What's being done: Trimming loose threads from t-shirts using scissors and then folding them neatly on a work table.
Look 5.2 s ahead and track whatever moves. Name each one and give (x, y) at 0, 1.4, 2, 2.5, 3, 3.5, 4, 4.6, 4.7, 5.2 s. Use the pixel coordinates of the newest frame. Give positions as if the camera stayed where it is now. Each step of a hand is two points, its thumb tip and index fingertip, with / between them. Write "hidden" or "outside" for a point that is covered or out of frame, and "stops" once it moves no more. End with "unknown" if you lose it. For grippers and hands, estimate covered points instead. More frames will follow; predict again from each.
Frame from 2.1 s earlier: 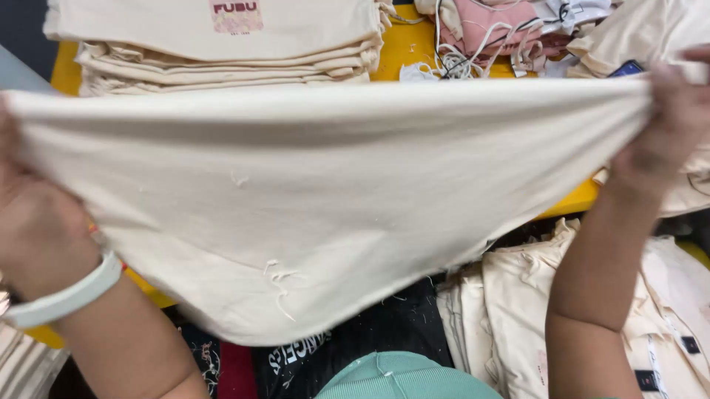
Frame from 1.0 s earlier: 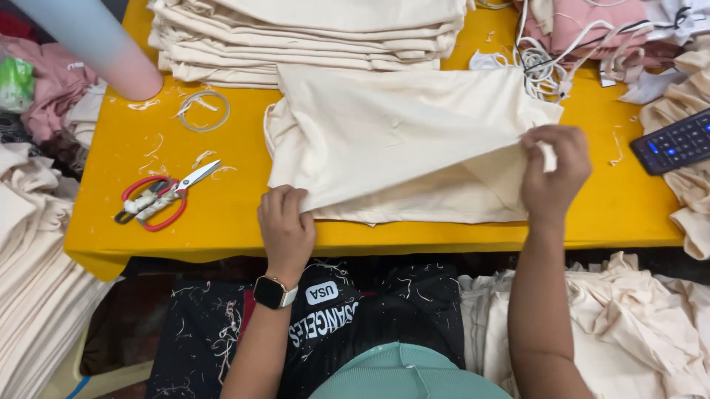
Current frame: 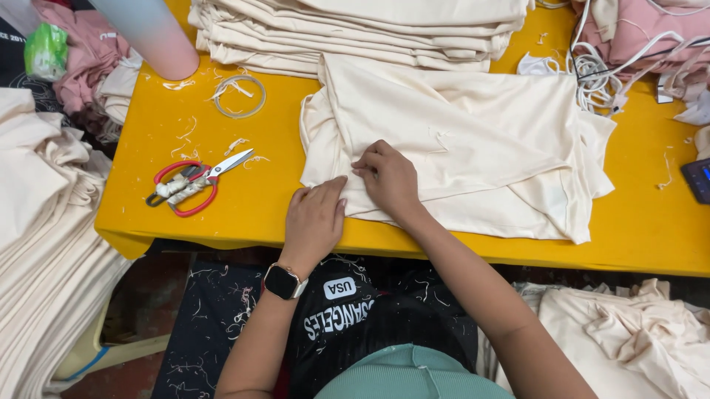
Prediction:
red-handled scissors: (201, 180) (201, 180) (201, 180) (201, 180) (213, 163) (305, 193) (321, 175) (331, 168) (333, 172) (312, 183)
left hand: (342, 200)/(347, 180) (349, 196)/(348, 178) (349, 196)/(348, 178) (280, 182)/(288, 165) (215, 186)/(210, 163) (294, 207)/(297, 194) (306, 191)/(304, 180) (323, 177)/(314, 168) (325, 180)/(316, 172) (297, 192)/(292, 188)
right hand: (357, 170)/(357, 167) (366, 157)/(367, 159) (360, 163)/(361, 160) (358, 165)/(363, 163) (361, 161)/(365, 157) (362, 159)/(364, 160) (367, 156)/(370, 155) (367, 155)/(368, 155) (367, 154)/(369, 155) (358, 168)/(361, 164)

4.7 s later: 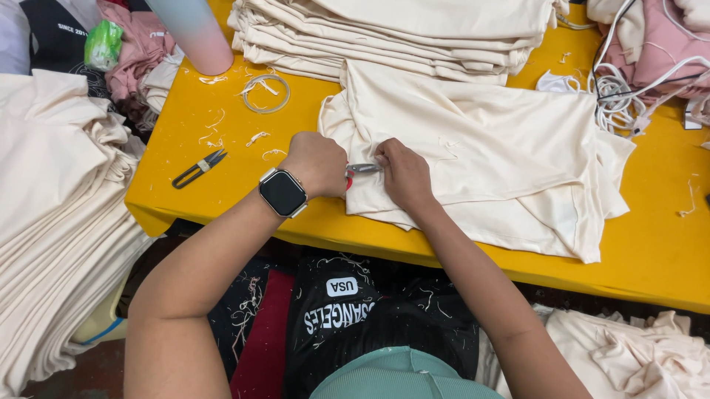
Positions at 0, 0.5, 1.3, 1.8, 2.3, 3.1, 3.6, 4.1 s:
red-handled scissors: (346, 171) (325, 178) (328, 175) (336, 169) (338, 169) (342, 169) (311, 197) (313, 188)
left hand: (337, 176)/(330, 169) (310, 185)/(306, 181) (314, 185)/(309, 177) (324, 179)/(319, 169) (329, 179)/(320, 170) (331, 174)/(325, 166) (297, 206)/(295, 201) (299, 201)/(298, 194)
right hand: (380, 156)/(381, 156) (371, 168)/(373, 164) (372, 160)/(373, 161) (374, 158)/(376, 159) (374, 157)/(376, 160) (379, 155)/(379, 158) (378, 175)/(378, 172) (383, 169)/(382, 169)

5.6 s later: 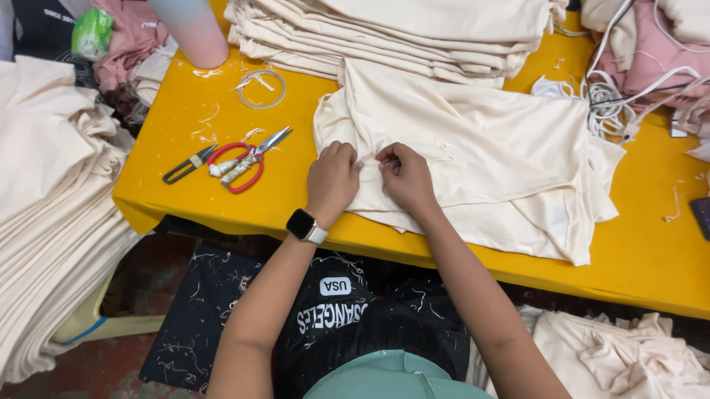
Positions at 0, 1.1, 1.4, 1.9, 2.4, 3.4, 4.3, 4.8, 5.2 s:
cream t-shirt: (466, 158) (470, 162) (472, 163) (472, 164) (472, 165) (468, 164) (467, 166) (472, 171) (474, 174)
left hand: (359, 163)/(353, 163) (374, 132)/(360, 132) (381, 136)/(381, 132) (378, 130)/(376, 135) (383, 139)/(382, 143) (368, 148)/(363, 149) (376, 164)/(375, 173) (375, 166)/(374, 154) (369, 166)/(373, 168)
right hand: (380, 165)/(380, 160) (386, 162)/(392, 160) (394, 153)/(400, 153) (393, 153)/(399, 156) (391, 153)/(399, 155) (384, 158)/(391, 154) (386, 155)/(392, 156) (396, 154)/(396, 157) (392, 161)/(397, 159)

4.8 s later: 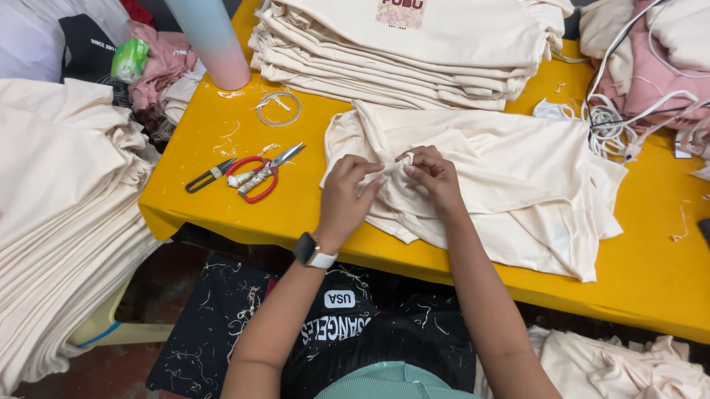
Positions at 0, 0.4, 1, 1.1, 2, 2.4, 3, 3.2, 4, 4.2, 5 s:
cream t-shirt: (475, 185) (477, 189) (472, 179) (471, 183) (466, 181) (466, 181) (472, 176) (468, 178) (467, 186) (465, 183) (437, 214)
black thread snips: (211, 175) (211, 175) (198, 150) (218, 133) (403, 164) (397, 158) (262, 162) stops
left hand: (382, 180)/(382, 168) (377, 179)/(380, 181) (197, 163)/(186, 154) (225, 145)/(213, 128) (400, 169)/(398, 163) (390, 164)/(389, 161) (376, 194)/(378, 179) (391, 173)/(386, 173) (346, 252)/(342, 248) (356, 238)/(354, 232) (262, 178)/(267, 170)
right hand: (402, 169)/(403, 172) (399, 176)/(404, 174) (400, 165)/(405, 168) (402, 165)/(415, 163) (419, 157)/(415, 161) (437, 151)/(431, 160) (423, 201)/(425, 199) (434, 205)/(439, 200) (432, 230)/(427, 223) (431, 228)/(437, 219) (603, 311)/(588, 300)

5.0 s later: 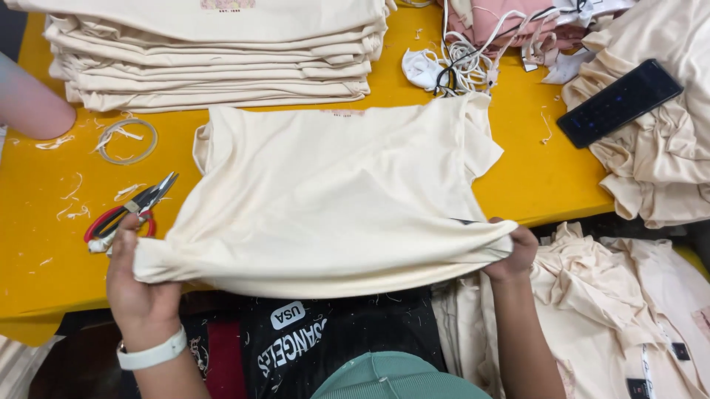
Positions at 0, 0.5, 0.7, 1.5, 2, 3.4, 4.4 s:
cream t-shirt: (338, 199) (347, 169) (347, 169) (363, 168) (369, 173) (346, 174) (348, 161)
left hand: (127, 233)/(131, 220) (83, 241)/(96, 214) (88, 241)/(100, 213) (153, 244)/(142, 195) (182, 269)/(213, 221) (172, 220)/(144, 200) (126, 210)/(120, 213)
right hand: (509, 230)/(496, 225) (530, 204)/(507, 179) (539, 204)/(513, 178) (584, 165)/(549, 137) (556, 149)/(535, 122) (538, 184)/(530, 188) (390, 218)/(398, 186)

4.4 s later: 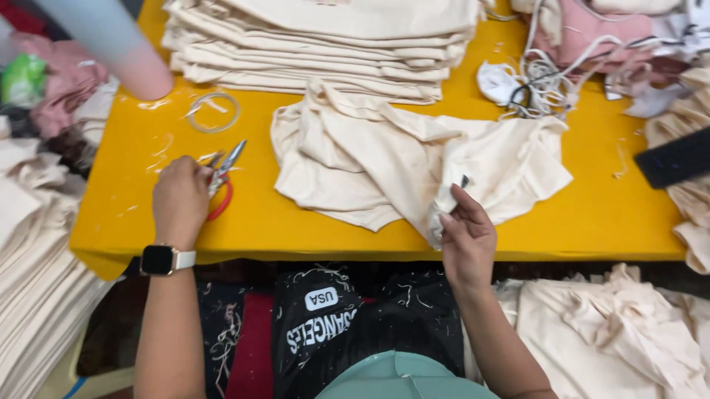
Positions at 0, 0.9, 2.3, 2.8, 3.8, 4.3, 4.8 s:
red-handled scissors: (219, 180) (219, 180) (314, 216) (408, 245) (413, 247) (410, 246) (400, 210)
black thread snips: (210, 165) (424, 227) (275, 213) stops
left hand: (204, 173)/(198, 174) (439, 220)/(441, 218) (320, 236)/(315, 207) (392, 270)/(397, 241) (398, 278)/(405, 259) (396, 273)/(404, 255) (420, 227)/(406, 209)
right hand: (445, 223)/(458, 193) (441, 234)/(455, 199) (450, 232)/(469, 196) (452, 235)/(478, 192) (444, 227)/(470, 196) (439, 224)/(465, 193) (438, 225)/(448, 200)

